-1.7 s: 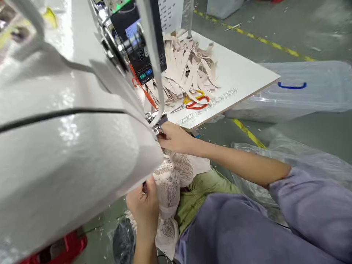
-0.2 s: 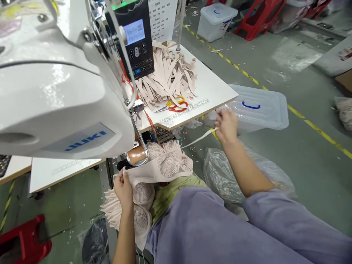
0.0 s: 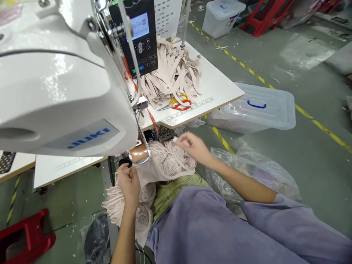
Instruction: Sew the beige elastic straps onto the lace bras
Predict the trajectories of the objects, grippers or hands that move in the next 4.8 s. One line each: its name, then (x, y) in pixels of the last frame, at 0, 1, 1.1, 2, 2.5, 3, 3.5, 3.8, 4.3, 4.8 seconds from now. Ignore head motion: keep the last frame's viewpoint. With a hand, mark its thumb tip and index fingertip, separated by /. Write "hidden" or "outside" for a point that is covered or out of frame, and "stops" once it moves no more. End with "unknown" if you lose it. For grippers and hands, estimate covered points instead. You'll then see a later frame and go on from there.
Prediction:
beige lace bra: (162, 164) (163, 188) (166, 186) (166, 174) (163, 182) (163, 179) (163, 181) (163, 181) (159, 169) (154, 169)
beige elastic strap: (171, 144) (163, 176) (178, 159) (168, 151) (152, 173) (156, 168) (162, 167) (158, 161) (147, 151) hidden
left hand: (168, 166)/(162, 163) (186, 186)/(191, 185) (187, 187)/(191, 188) (181, 170)/(182, 169) (180, 172)/(184, 170) (182, 173)/(184, 173) (184, 170)/(186, 172) (178, 166)/(180, 170) (165, 167)/(172, 156) (162, 163)/(172, 154)
right hand: (211, 141)/(213, 141) (199, 193)/(197, 194) (198, 196)/(197, 197) (189, 179)/(187, 182) (187, 168)/(185, 172) (189, 167)/(189, 172) (189, 170)/(188, 173) (184, 161)/(186, 165) (176, 151)/(182, 156) (181, 154)/(175, 148)

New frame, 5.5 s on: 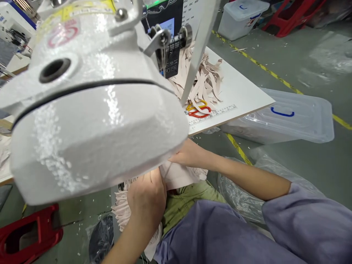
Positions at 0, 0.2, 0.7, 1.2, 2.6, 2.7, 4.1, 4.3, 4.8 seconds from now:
beige lace bra: (180, 175) (181, 173) (180, 173) (175, 174) (170, 202) (171, 201) (179, 199) (180, 200) (170, 203)
beige elastic strap: hidden hidden hidden hidden (157, 194) (158, 191) (155, 186) stops
red and yellow scissors: (196, 110) (196, 110) (196, 110) (196, 110) (196, 110) (196, 110) (208, 149) (201, 196) (181, 199)
left hand: (188, 171)/(192, 165) (189, 171)/(191, 164) (188, 172)/(189, 162) (182, 174)/(181, 166) (186, 182)/(189, 182) (186, 183)/(190, 186) (188, 183)/(194, 185) stops
right hand: (199, 152)/(188, 149) (197, 151)/(186, 146) (198, 151)/(186, 145) (198, 154)/(190, 142) (196, 189)/(194, 187) (196, 187)/(194, 181) (245, 145)/(243, 137) (244, 192)/(234, 176) (223, 192)/(215, 182)

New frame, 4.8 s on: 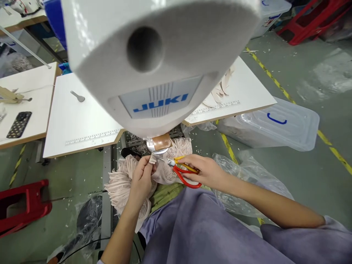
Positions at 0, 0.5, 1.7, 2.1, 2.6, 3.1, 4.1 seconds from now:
beige lace bra: (168, 175) (165, 176) (173, 165) (190, 176) (184, 144) (183, 143) (179, 142)
beige elastic strap: (153, 160) hidden hidden (183, 144) hidden hidden hidden
red and yellow scissors: (180, 169) (175, 173) (201, 98) stops
left hand: (186, 160)/(190, 164) (186, 157)/(189, 163) (184, 160)/(186, 160) (207, 154)/(208, 168) (194, 150)/(195, 141) (192, 148)/(193, 139) (186, 148)/(187, 143)
right hand: (218, 171)/(211, 162) (212, 176)/(205, 163) (220, 158)/(213, 150) (216, 149)/(208, 151) (201, 123)/(202, 123) (197, 120)/(197, 119) (199, 120)/(197, 120)

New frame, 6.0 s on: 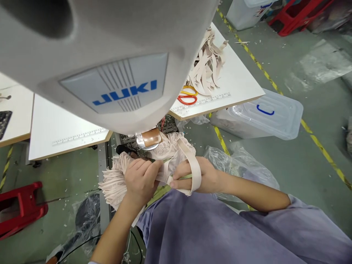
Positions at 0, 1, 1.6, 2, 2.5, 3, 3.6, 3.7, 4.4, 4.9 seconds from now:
beige lace bra: hidden hidden hidden hidden (169, 130) (177, 142) (175, 157) (173, 164) (169, 177) (175, 159)
beige elastic strap: hidden hidden hidden hidden hidden hidden hidden (202, 81) (167, 150) (172, 140)
left hand: (191, 166)/(196, 164) (196, 181)/(200, 186) (194, 181)/(198, 187) (195, 183)/(196, 183) unknown

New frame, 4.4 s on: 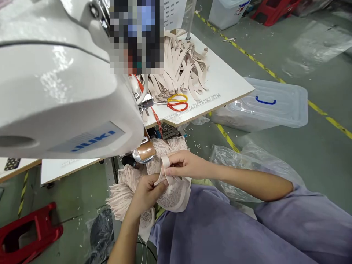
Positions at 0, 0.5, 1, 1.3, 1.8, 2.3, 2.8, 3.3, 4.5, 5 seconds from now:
beige lace bra: (173, 189) (177, 170) (166, 173) (167, 177) (172, 178) (171, 179) (169, 176) (166, 170) (160, 159) (169, 159)
beige elastic strap: (164, 166) (167, 156) (157, 137) (149, 144) hidden hidden hidden hidden hidden hidden
left hand: (202, 179)/(197, 189) (198, 172)/(201, 171) (177, 164)/(180, 156) (177, 162)/(180, 154) (179, 160)/(183, 153) (175, 154)/(180, 148) (175, 154)/(178, 149) (175, 156)/(178, 152) (176, 163)/(174, 152) (193, 161)/(182, 146)
right hand: (199, 172)/(198, 175) (197, 161)/(196, 166) (189, 135)/(190, 139) (178, 131)/(183, 134) (175, 131)/(173, 134) (173, 131)/(173, 132) (174, 131)/(177, 131) (173, 131)/(177, 129) (176, 129)/(176, 130) (176, 130)/(177, 131)

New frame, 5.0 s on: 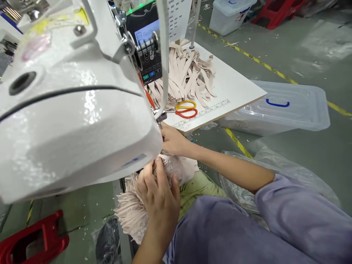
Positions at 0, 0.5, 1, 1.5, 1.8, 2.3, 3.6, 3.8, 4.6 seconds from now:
red and yellow scissors: (183, 110) (183, 110) (183, 110) (183, 110) (183, 110) (183, 110) (183, 112) (188, 116) (208, 190)
beige lace bra: (177, 169) (179, 165) (180, 164) (171, 166) (171, 163) (173, 156) (188, 187) (189, 189) (186, 182)
left hand: (205, 174)/(194, 157) (202, 170)/(193, 156) (201, 171)/(192, 156) (192, 169)/(176, 157) (196, 168)/(178, 159) (200, 167)/(173, 154) (208, 184)/(212, 188) (205, 184)/(211, 189) (214, 178)/(218, 180)
right hand: (187, 140)/(187, 141) (187, 139)/(186, 138) (187, 138)/(187, 136) (197, 152)/(198, 147) (197, 155)/(199, 149) (200, 156)/(201, 149) (224, 113)/(217, 111) (226, 116)/(224, 115) (249, 189)/(239, 178)

